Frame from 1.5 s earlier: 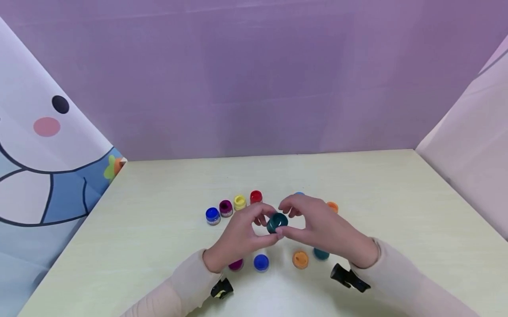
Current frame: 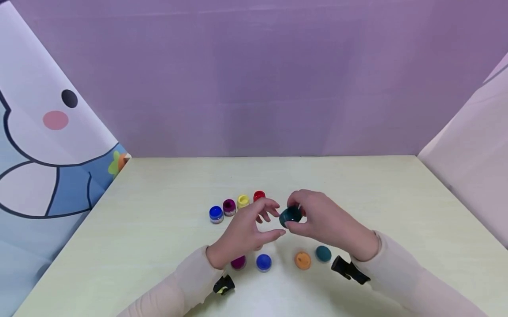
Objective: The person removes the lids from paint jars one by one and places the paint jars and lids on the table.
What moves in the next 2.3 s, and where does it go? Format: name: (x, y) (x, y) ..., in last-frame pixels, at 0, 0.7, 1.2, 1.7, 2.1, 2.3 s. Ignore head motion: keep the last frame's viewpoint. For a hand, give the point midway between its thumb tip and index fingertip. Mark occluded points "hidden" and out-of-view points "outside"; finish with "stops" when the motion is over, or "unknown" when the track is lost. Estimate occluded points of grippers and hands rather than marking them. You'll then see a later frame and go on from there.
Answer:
dark green paint jar: (291, 217) (313, 201) (315, 198) (317, 195) (318, 199) (318, 201)
right hand: (286, 219) (308, 203) (310, 200) (313, 198) (315, 202) (314, 204)

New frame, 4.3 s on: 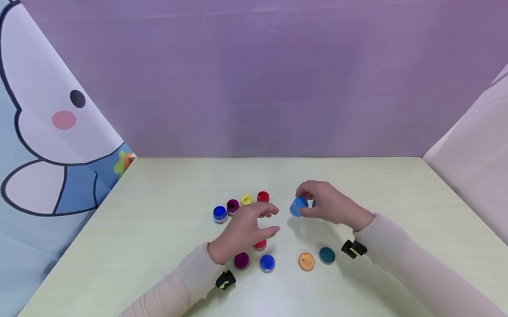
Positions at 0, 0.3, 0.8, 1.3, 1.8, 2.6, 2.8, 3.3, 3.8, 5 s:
light blue paint jar: (298, 209) (292, 216) (284, 222) (285, 223) (287, 227) (287, 233) (288, 231) stops
light blue lid: (301, 203) (296, 211) (288, 218) (289, 219) (291, 224) (291, 229) (293, 228) (291, 221) (293, 224) (293, 225)
left hand: (278, 221) (280, 221) (285, 224) (286, 225) (289, 231) stops
right hand: (295, 206) (292, 214) (284, 222) (284, 223) (287, 226) (287, 235) (289, 234) (288, 225) stops

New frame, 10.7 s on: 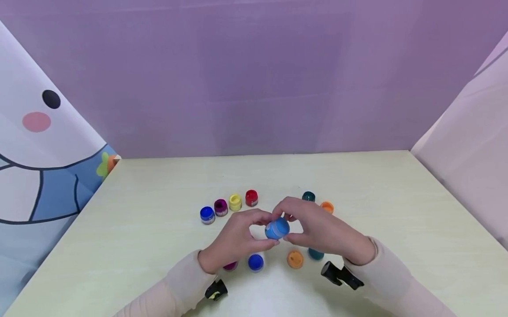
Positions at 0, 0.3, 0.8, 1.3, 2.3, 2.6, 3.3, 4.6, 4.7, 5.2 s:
light blue paint jar: (275, 230) (275, 228) (276, 229) (276, 229) (274, 226) (274, 227) (275, 227) (273, 223) (273, 222) (281, 214)
light blue lid: (281, 227) (281, 225) (281, 226) (281, 225) (298, 221) (297, 226) (294, 231) stops
left hand: (277, 231) (277, 230) (277, 232) (278, 230) (276, 230) (276, 230) (275, 230) (273, 226) (274, 227) (266, 222)
right hand: (276, 231) (273, 228) (277, 229) (276, 229) (292, 224) (292, 230) (289, 229) (269, 227) (270, 228) (279, 217)

